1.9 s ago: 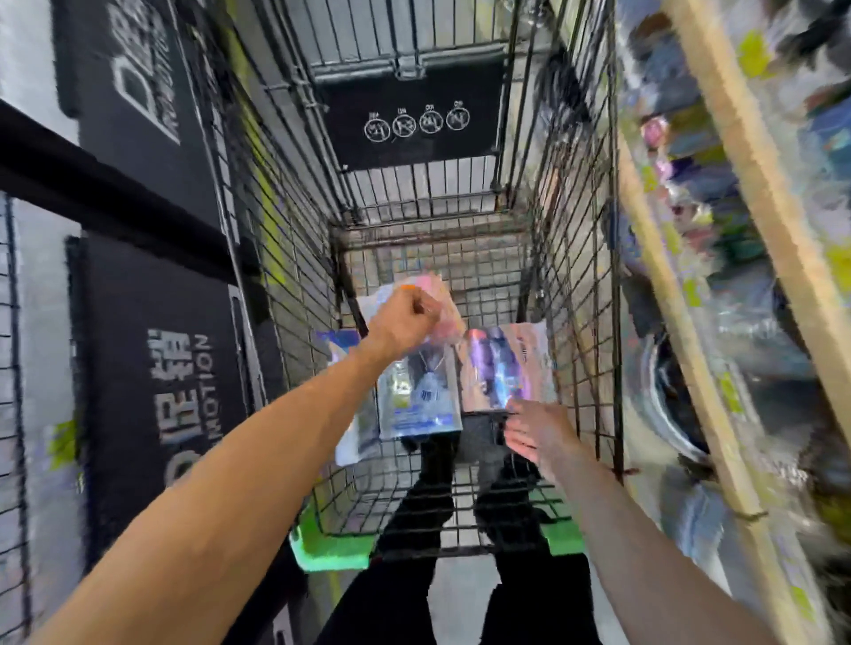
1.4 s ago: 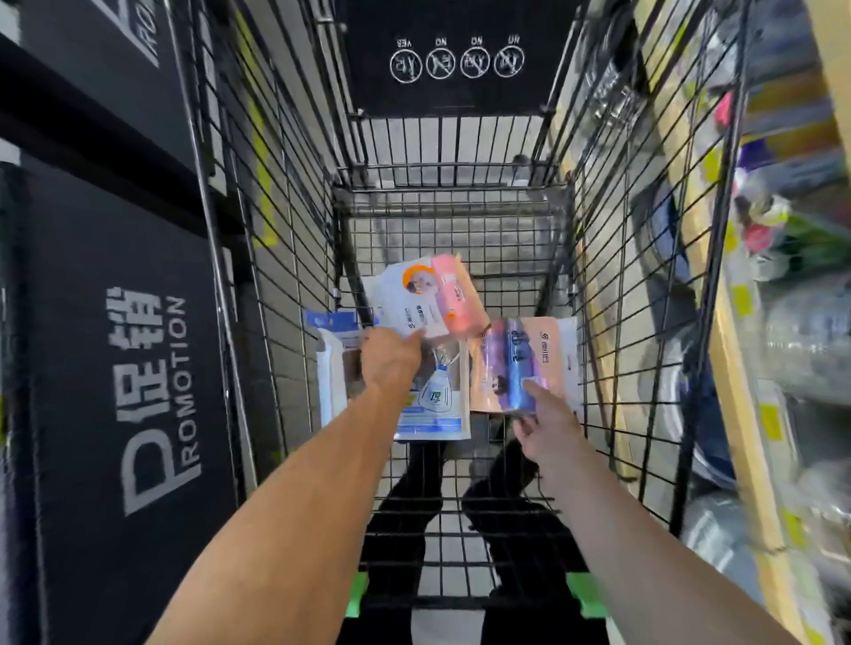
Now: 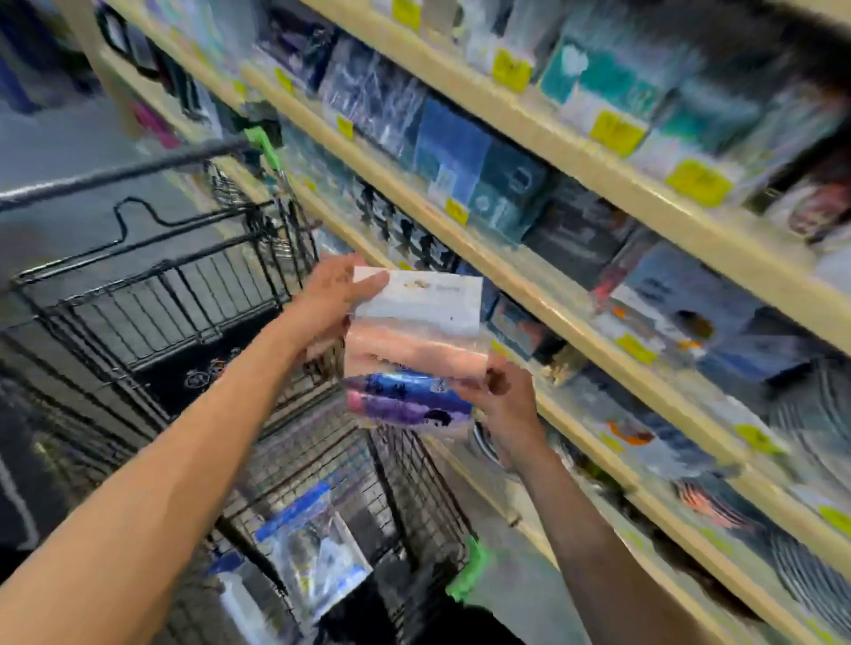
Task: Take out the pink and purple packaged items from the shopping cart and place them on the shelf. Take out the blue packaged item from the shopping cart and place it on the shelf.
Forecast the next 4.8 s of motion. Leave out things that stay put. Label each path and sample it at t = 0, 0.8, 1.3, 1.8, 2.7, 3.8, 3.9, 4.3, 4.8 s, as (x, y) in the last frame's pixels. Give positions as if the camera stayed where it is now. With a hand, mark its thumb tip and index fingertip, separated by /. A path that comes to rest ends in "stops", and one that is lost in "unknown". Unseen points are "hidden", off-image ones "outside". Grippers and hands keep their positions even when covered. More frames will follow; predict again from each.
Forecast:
pink pack with purple and blue rolls: (412, 372) (578, 247) (573, 243) (588, 239) hidden hidden hidden hidden (593, 244)
blue and white bag pack: (316, 552) (316, 552) (316, 552) (316, 552) (316, 552) (294, 501) (306, 492) (333, 442) (552, 450)
blue and white bag pack: (250, 601) (250, 601) (250, 601) (250, 601) (250, 601) (238, 531) (233, 530) (276, 470) (467, 410)
left hand: (394, 273)/(378, 281) (536, 254)/(529, 226) (535, 231)/(519, 225) (552, 219)/(533, 221) (255, 484)/(250, 496) (260, 556)/(227, 565) (255, 552)/(230, 561) (275, 486)/(275, 479) (485, 452)/(470, 407)
right hand: (445, 388)/(457, 382) (569, 291)/(615, 264) (605, 273)/(607, 279) (595, 275)/(595, 265) (311, 492)/(326, 499) (311, 521)/(329, 504) (323, 515)/(334, 503) (358, 480)/(357, 459) (550, 466)/(551, 452)

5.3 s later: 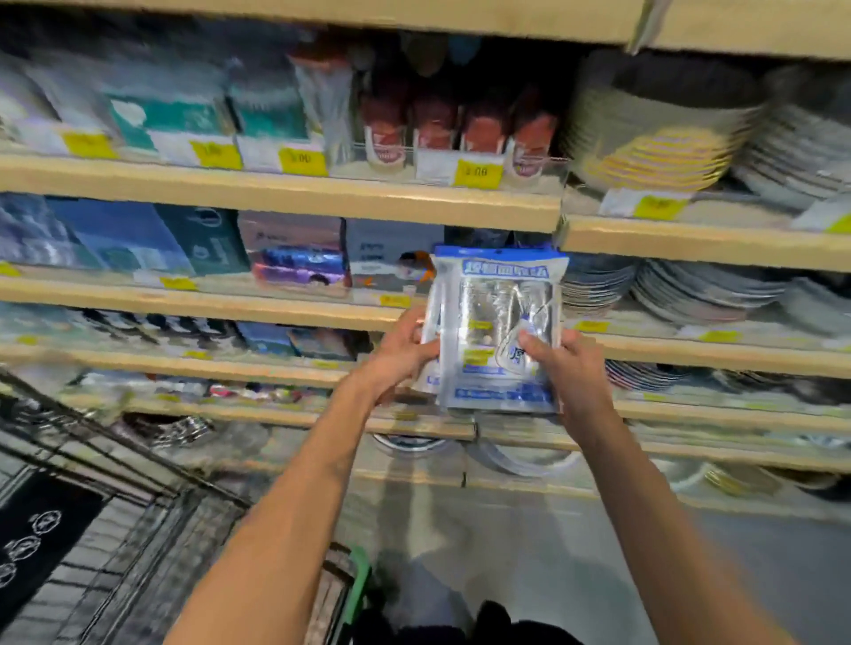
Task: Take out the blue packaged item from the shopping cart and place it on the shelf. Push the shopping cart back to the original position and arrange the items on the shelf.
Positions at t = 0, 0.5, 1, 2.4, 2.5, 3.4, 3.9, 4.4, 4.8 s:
blue and white bag pack: (499, 328) (515, 311) (513, 326) (475, 268) (477, 263) (477, 261) (477, 261) hidden hidden
blue and white bag pack: (431, 326) (461, 257) (456, 260) hidden hidden hidden hidden hidden hidden
black wire shopping cart with green corners: (133, 559) (133, 559) (133, 559) (133, 559) (133, 559) (133, 559) (133, 559) (141, 614) (52, 619)
left hand: (447, 356)/(446, 326) (463, 268)/(441, 265) (451, 257)/(425, 260) (461, 305)/(451, 268) (455, 290)/(443, 263) (421, 277)/(418, 276) (277, 500)/(273, 507) outside outside
right hand: (519, 331)/(520, 334) (535, 317)/(537, 321) (533, 336)/(528, 326) (504, 247)/(514, 241) (489, 265)/(517, 243) (500, 294)/(504, 293) (355, 472)/(353, 480) (344, 558)/(332, 539) (246, 543)/(233, 518)

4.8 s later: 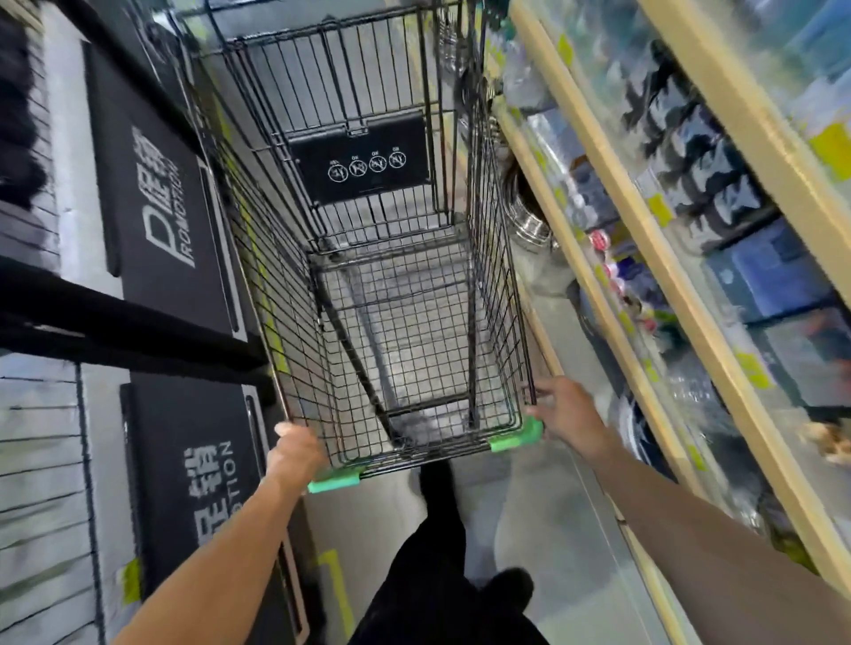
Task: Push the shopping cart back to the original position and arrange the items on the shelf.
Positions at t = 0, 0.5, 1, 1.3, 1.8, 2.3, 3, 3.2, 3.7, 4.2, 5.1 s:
black wire shopping cart with green corners: (392, 279) outside outside outside outside outside outside stops
left hand: (317, 456)/(291, 441) (263, 283)/(244, 276) (214, 107)/(202, 106) (183, 30)/(178, 27) outside outside outside outside outside outside outside
right hand: (526, 410)/(532, 375) (444, 216)/(457, 206) (372, 49)/(377, 44) outside outside outside outside outside outside outside outside

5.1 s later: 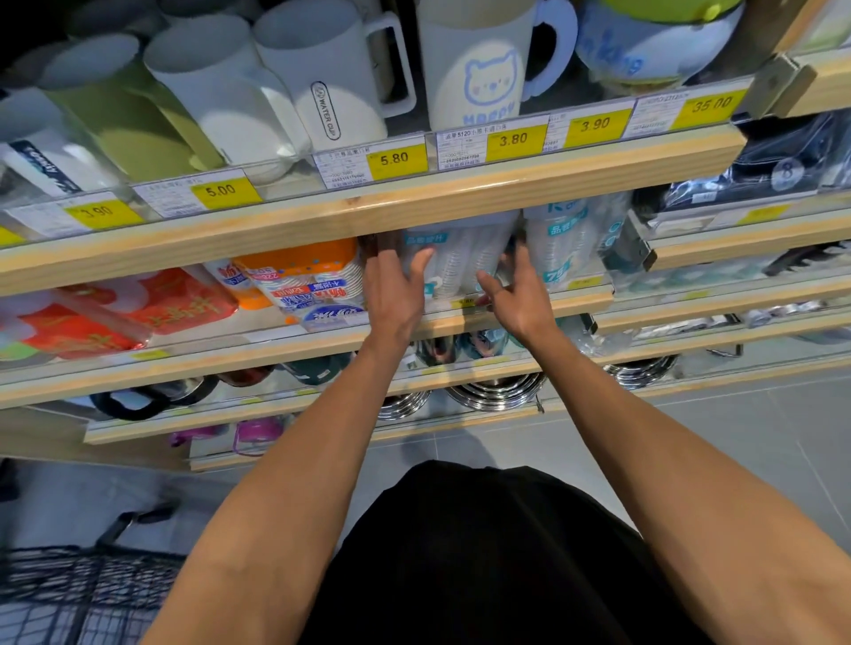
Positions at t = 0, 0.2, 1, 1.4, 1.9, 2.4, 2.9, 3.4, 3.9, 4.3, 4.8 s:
pack of clear plastic cups with teal label: (456, 259) (441, 259) (424, 265) stops
pack of clear plastic cups with teal label: (574, 239) (574, 239) (574, 239) (567, 237) (558, 240) (552, 242) (556, 242) (544, 246) stops
left hand: (427, 246)/(407, 271) (413, 245)/(402, 274) (470, 286)/(460, 292) (571, 253)/(523, 252) (544, 247)/(518, 275) (529, 245)/(515, 270) (545, 248)/(530, 277) (810, 199)/(797, 211) outside outside outside
right hand: (474, 271)/(500, 250) (465, 253)/(486, 241) (544, 252)/(537, 283) (637, 256)/(630, 235) (604, 222)/(614, 199) (605, 224)/(614, 222) (628, 224)/(637, 231) outside outside outside outside

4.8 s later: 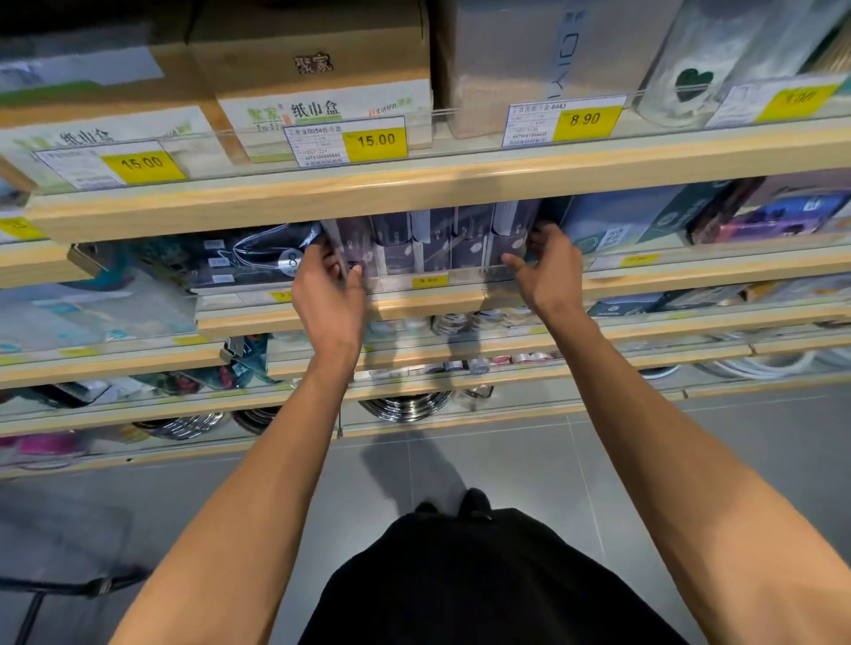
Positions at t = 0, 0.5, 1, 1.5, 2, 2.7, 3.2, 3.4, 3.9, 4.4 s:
pink pack with purple and blue rolls: (778, 209) (778, 209) (778, 209) (778, 209) (778, 209) (778, 209) (778, 209) (775, 208) (818, 201) (818, 201)
blue and teal box: (636, 217) (636, 217) (636, 217) (618, 220) (619, 221) (643, 220) (651, 219) stops
left hand: (359, 266)/(336, 248) (331, 286)/(331, 263) (604, 269)/(574, 238) (615, 255)/(566, 224) (595, 238)/(563, 226) (569, 222)/(559, 246) (702, 241)/(695, 248) (793, 244)/(752, 221) (827, 237)/(809, 213) outside
right hand: (503, 256)/(526, 235) (524, 266)/(532, 237) (699, 232)/(705, 215) (701, 218)/(713, 219) (700, 223)/(709, 231) (732, 198)/(724, 235) outside outside outside outside

